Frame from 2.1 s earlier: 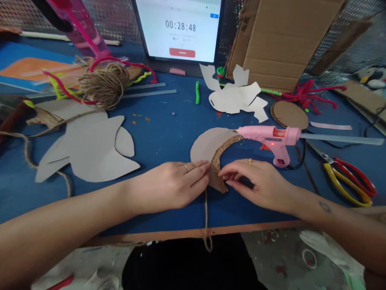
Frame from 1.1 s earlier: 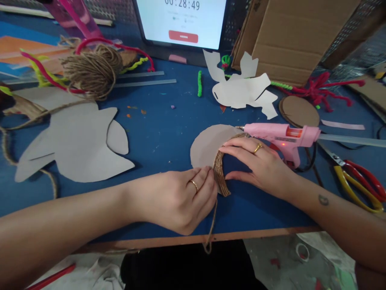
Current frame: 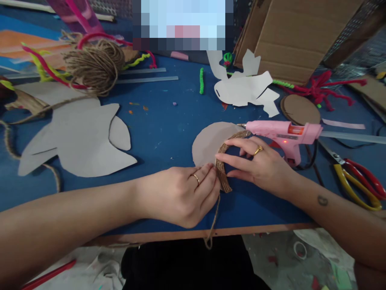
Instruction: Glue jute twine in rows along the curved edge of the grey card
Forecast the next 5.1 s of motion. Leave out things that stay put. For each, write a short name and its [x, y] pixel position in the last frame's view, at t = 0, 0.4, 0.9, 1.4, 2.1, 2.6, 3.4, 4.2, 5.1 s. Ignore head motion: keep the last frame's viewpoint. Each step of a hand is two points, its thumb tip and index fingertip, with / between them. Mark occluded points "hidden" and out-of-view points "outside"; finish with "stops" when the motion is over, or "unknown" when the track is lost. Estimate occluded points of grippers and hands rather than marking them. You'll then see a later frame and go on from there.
left hand: [214, 191]/[222, 182] [213, 191]/[221, 182] [213, 191]/[220, 181] [213, 192]/[221, 182] [214, 192]/[221, 182] [213, 191]/[221, 182] [214, 191]/[220, 182] [209, 198]/[215, 191] unknown
right hand: [228, 171]/[220, 157] [229, 169]/[219, 160] [232, 167]/[217, 163] [227, 171]/[220, 149] [228, 168]/[224, 144] [230, 165]/[224, 144] [235, 168]/[217, 164] [234, 169]/[220, 155] [275, 156]/[274, 144]

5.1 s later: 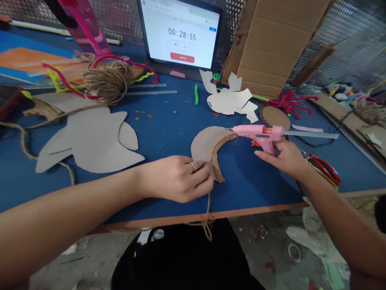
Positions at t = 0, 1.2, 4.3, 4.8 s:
pink hot glue gun: [263, 135] [247, 162] [251, 164] [242, 153]
right hand: [257, 152]/[256, 144] [253, 175]/[252, 167] [257, 181]/[272, 186] [247, 170]/[264, 173]

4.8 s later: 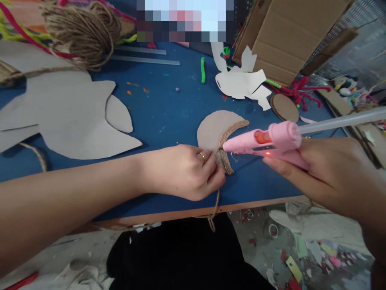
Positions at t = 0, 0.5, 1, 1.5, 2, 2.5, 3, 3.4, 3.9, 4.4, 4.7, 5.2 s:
pink hot glue gun: [269, 143] [306, 128] [279, 105] stops
jute twine strand: [218, 198] [217, 198] [219, 197] [221, 197] [222, 205] [220, 163] [219, 171] stops
left hand: [217, 169]/[216, 171] [215, 167]/[215, 169] [214, 170]/[218, 166] [215, 173]/[220, 167] [225, 187]/[228, 175] [226, 195]/[230, 182] [227, 205]/[226, 189] stops
right hand: [270, 163]/[284, 166] [296, 148]/[303, 161] [270, 117]/[268, 125] [269, 142]/[271, 135] [232, 145]/[226, 129] [228, 144]/[227, 125] [228, 143]/[227, 125] [228, 144]/[227, 124] [227, 143]/[227, 126] [231, 143]/[221, 135] [232, 148]/[221, 149] [231, 149]/[221, 149]

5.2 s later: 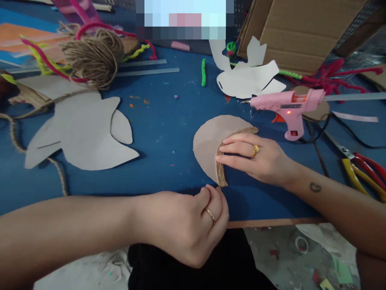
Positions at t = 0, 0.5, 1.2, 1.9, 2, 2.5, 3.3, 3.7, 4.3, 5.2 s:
jute twine strand: [218, 184] [218, 185] [219, 185] [219, 186] [219, 186] [218, 186] [219, 187] [219, 186] [219, 186] [221, 213]
left hand: [220, 226]/[226, 207] [220, 224]/[226, 207] [220, 223]/[226, 207] [220, 231]/[226, 208] [220, 230]/[226, 209] [220, 229]/[227, 210] [223, 230]/[227, 210] [222, 231]/[226, 211] [218, 230]/[226, 211] [214, 143]/[202, 134]
right hand: [232, 158]/[219, 159] [234, 161]/[218, 168] [237, 163]/[218, 176] [239, 164]/[218, 179] [240, 164]/[219, 178] [241, 164]/[219, 182] [246, 162]/[222, 184] [248, 162]/[222, 185] [248, 163]/[221, 184] [243, 167]/[229, 176]

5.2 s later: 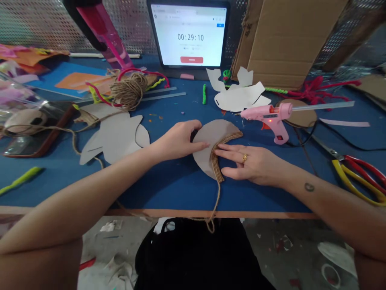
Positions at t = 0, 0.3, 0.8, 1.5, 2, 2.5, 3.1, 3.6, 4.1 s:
grey crescent card with twine rows: [210, 139] [195, 116] [172, 86] [161, 86] [164, 100] [170, 80] [124, 81] [106, 75] [116, 82]
jute twine strand: [217, 203] [206, 195] [202, 178] [186, 172] [193, 168] [182, 177] [209, 146] [216, 131] [196, 148]
left hand: [210, 146]/[202, 140] [195, 124]/[194, 117] [167, 97]/[164, 92] [179, 115]/[170, 133] [177, 112]/[172, 126] [179, 110]/[174, 130] [180, 118]/[177, 124] [175, 112]/[174, 120] [175, 112]/[176, 121]
right hand: [235, 166]/[223, 173] [236, 159]/[224, 155] [191, 138]/[194, 144] [206, 124]/[194, 142] [188, 163]/[177, 170] [189, 175]/[178, 181] [204, 148]/[213, 160] [211, 139]/[220, 135] [227, 139]/[238, 146]

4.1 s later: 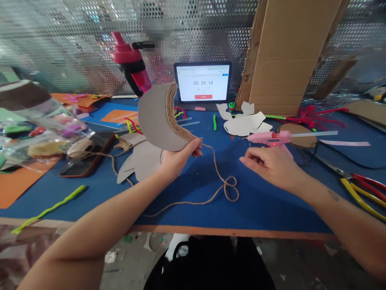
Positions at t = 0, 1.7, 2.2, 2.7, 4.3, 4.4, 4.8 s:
grey crescent card with twine rows: [160, 122] [144, 123] [133, 131] [118, 141] [174, 186] [173, 186] [167, 181]
red and yellow scissors: [355, 183] hidden [232, 245] [199, 239] hidden [210, 174] [219, 200]
jute twine strand: [216, 168] [215, 168] [211, 159] [206, 148] [214, 147] [210, 141] [203, 140]

